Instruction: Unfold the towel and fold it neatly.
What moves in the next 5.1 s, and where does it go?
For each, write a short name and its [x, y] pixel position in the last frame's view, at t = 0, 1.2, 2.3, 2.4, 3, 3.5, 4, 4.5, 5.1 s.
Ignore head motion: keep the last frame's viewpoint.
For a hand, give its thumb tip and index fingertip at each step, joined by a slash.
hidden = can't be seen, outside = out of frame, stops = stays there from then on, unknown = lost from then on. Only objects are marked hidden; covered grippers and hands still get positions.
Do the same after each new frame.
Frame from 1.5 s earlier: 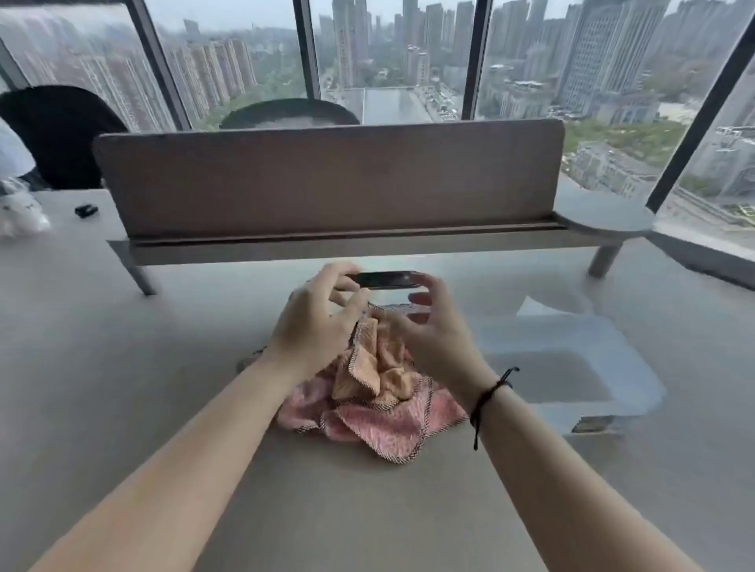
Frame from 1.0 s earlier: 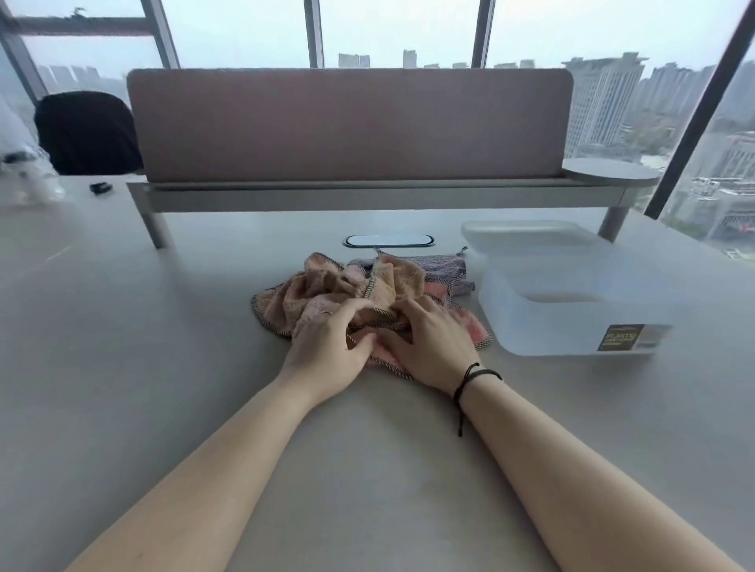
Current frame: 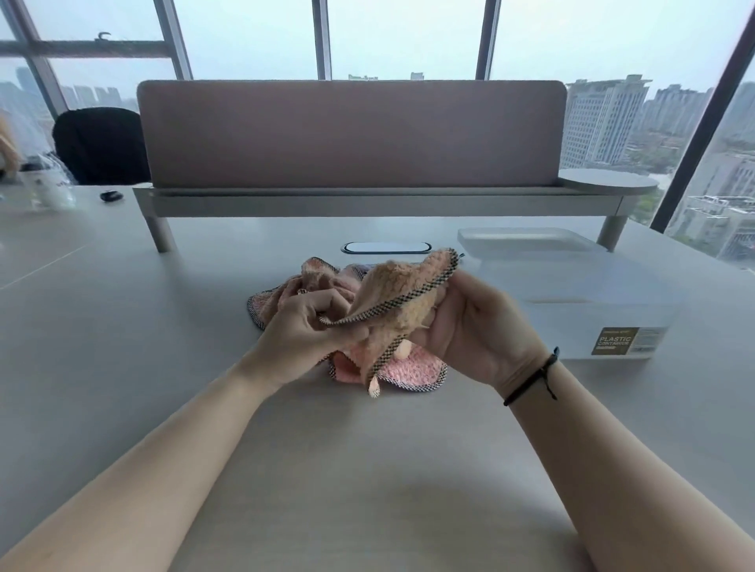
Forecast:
orange towel with checkered trim: [395, 309] [362, 413] [371, 443] [360, 456] [357, 442] [361, 455] [361, 456] [366, 424] [362, 396]
left hand: [376, 327]/[361, 327] [326, 324]/[316, 320] [280, 340]/[285, 327] [309, 361]/[299, 352] [282, 354]/[295, 309] [287, 396]/[297, 369] [284, 399]/[295, 376] [310, 372]/[304, 368] [345, 452]/[345, 441]
right hand: [431, 268]/[389, 272] [415, 322]/[435, 344] [433, 315]/[423, 310] [411, 347]/[421, 357] [441, 345]/[452, 348] [433, 396]/[441, 386] [430, 404]/[433, 393] [416, 381]/[437, 374] [353, 441]/[378, 444]

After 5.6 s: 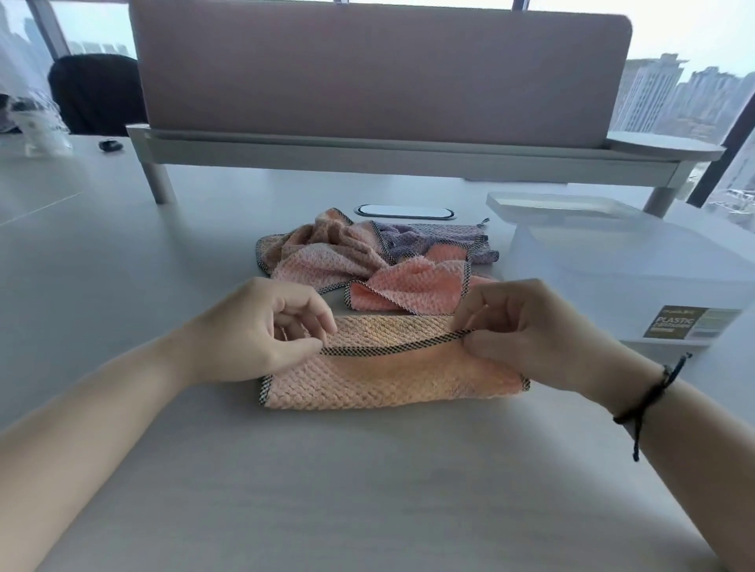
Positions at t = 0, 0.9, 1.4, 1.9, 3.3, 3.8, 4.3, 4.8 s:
orange towel with checkered trim: [395, 366] [391, 409] [354, 434] [327, 467] [318, 427] [322, 432] [318, 423] [311, 415]
left hand: [325, 348]/[334, 337] [316, 335]/[324, 335] [349, 390]/[338, 327] [321, 477]/[347, 371] [287, 436]/[248, 455] [297, 441]/[286, 411] [310, 448]/[316, 423] [302, 446]/[304, 424]
right hand: [470, 346]/[455, 339] [444, 407]/[453, 418] [361, 442]/[342, 369] [310, 537]/[332, 391] [360, 428]/[386, 420] [371, 437]/[382, 431] [351, 475]/[351, 442] [357, 466]/[365, 434]

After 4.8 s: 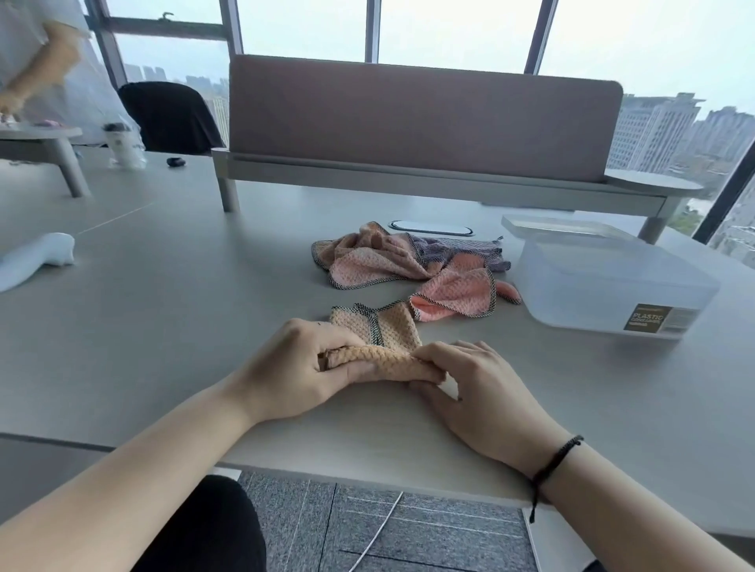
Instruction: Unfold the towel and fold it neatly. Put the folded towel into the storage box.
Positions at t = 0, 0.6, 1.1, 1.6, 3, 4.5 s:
orange towel with checkered trim: [380, 351] [378, 360] [373, 360] [380, 340] [408, 319] [552, 270]
left hand: [377, 367]/[374, 357] [362, 355]/[356, 330] [363, 352]/[363, 351] [363, 352]/[362, 332] [405, 297]/[402, 279] [459, 296]/[464, 286]
right hand: [410, 386]/[414, 369] [402, 361]/[407, 344] [384, 391]/[382, 359] [400, 341]/[403, 323] [423, 332]/[427, 299] [554, 254]/[578, 276]

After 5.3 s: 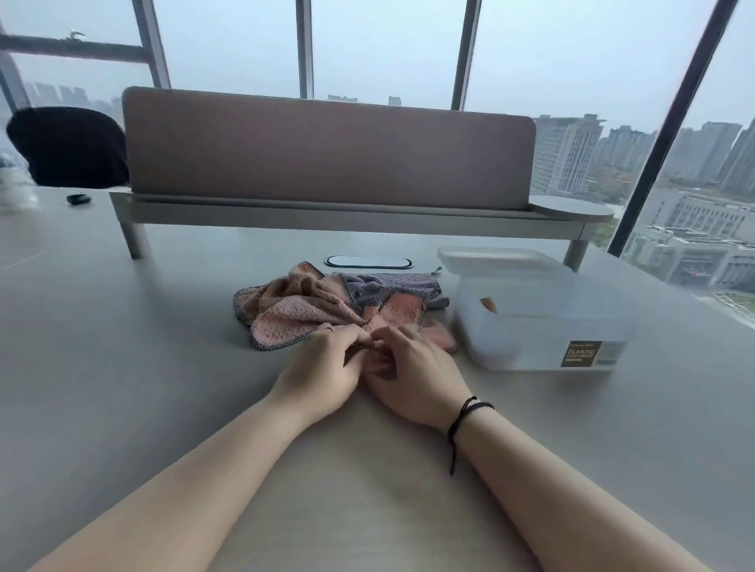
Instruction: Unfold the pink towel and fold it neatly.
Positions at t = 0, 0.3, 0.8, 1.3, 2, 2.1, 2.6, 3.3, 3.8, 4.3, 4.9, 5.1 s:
pink towel with checkered trim: [395, 326] [367, 364] [358, 326] [346, 428] [334, 426] [335, 426] [335, 429] [339, 425] [341, 425] [349, 410] [345, 398] [344, 393]
left hand: [369, 354]/[373, 347] [356, 343]/[329, 352] [274, 244]/[265, 260] [273, 362]/[268, 345] [246, 358]/[259, 346] [248, 365]/[263, 350] [259, 398]/[264, 376] [278, 348]/[275, 341] [326, 413]/[328, 353] [325, 401]/[326, 339] [334, 460]/[332, 426] [299, 399]/[325, 392]
right hand: [368, 372]/[372, 353] [397, 340]/[415, 357] [459, 197]/[459, 241] [402, 342]/[409, 351] [403, 337]/[415, 359] [401, 359]/[417, 367] [400, 375]/[411, 371] [412, 349]/[411, 344] [343, 418]/[339, 358] [358, 396]/[356, 342] [342, 440]/[355, 438] [342, 436]/[356, 403]

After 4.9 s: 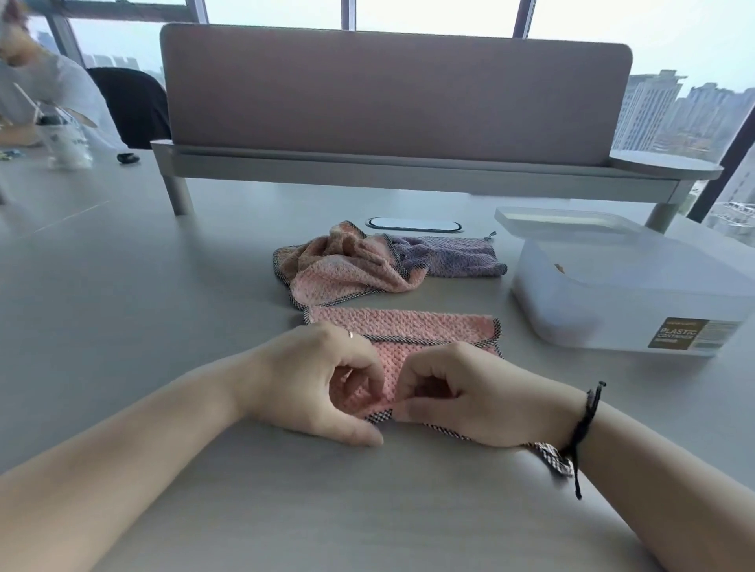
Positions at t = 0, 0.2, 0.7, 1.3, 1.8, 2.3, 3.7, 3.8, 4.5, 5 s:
pink towel with checkered trim: [395, 366] [395, 359] [413, 345] [415, 342] [416, 340] [405, 408] [409, 401] [409, 401] [411, 408] [410, 423]
left hand: [382, 433]/[379, 395] [343, 363]/[372, 358] [348, 344]/[358, 334] [340, 344]/[358, 335] [367, 341]/[380, 322] [391, 363]/[417, 361] [393, 405]/[397, 315] [394, 404]/[397, 315] [404, 477]/[402, 354] [375, 525]/[399, 463]
right hand: [391, 412]/[406, 410] [392, 408]/[407, 372] [482, 338]/[467, 303] [513, 333]/[486, 321] [482, 335]/[458, 327] [402, 365]/[419, 337] [399, 392]/[407, 311] [397, 390]/[407, 310] [438, 442]/[414, 357] [467, 498]/[426, 436]

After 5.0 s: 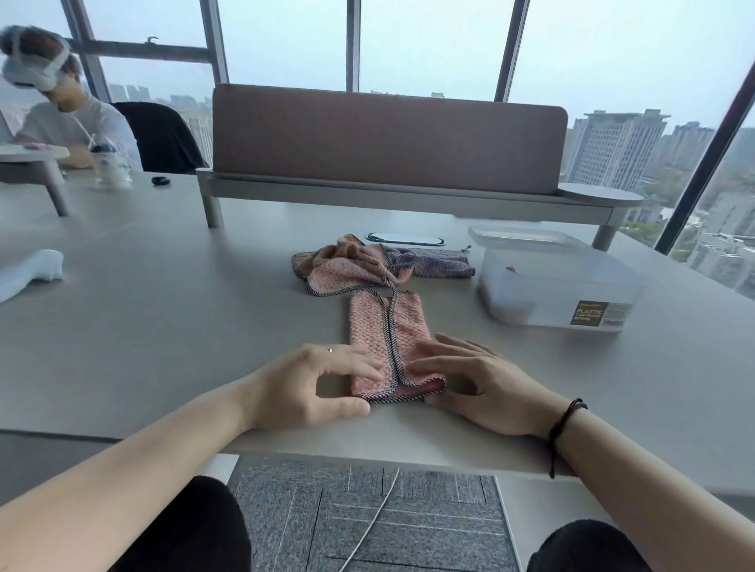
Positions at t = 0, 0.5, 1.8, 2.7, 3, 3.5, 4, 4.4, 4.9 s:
pink towel with checkered trim: [392, 348] [392, 336] [389, 330] [394, 321] [393, 323] [390, 324] [390, 314] [389, 320] [390, 313]
left hand: [369, 407]/[385, 377] [385, 350]/[374, 356] [399, 372]/[405, 347] [376, 310]/[368, 319] [374, 311]/[367, 312] [371, 312]/[365, 313] [395, 345]/[402, 326] [381, 345]/[391, 312] [373, 295]/[359, 304]
right hand: [428, 399]/[403, 363] [420, 333]/[457, 355] [409, 373]/[399, 350] [412, 324]/[421, 317] [408, 318]/[417, 313] [411, 313]/[418, 313] [396, 338]/[392, 327] [409, 326]/[412, 328] [407, 297]/[412, 304]

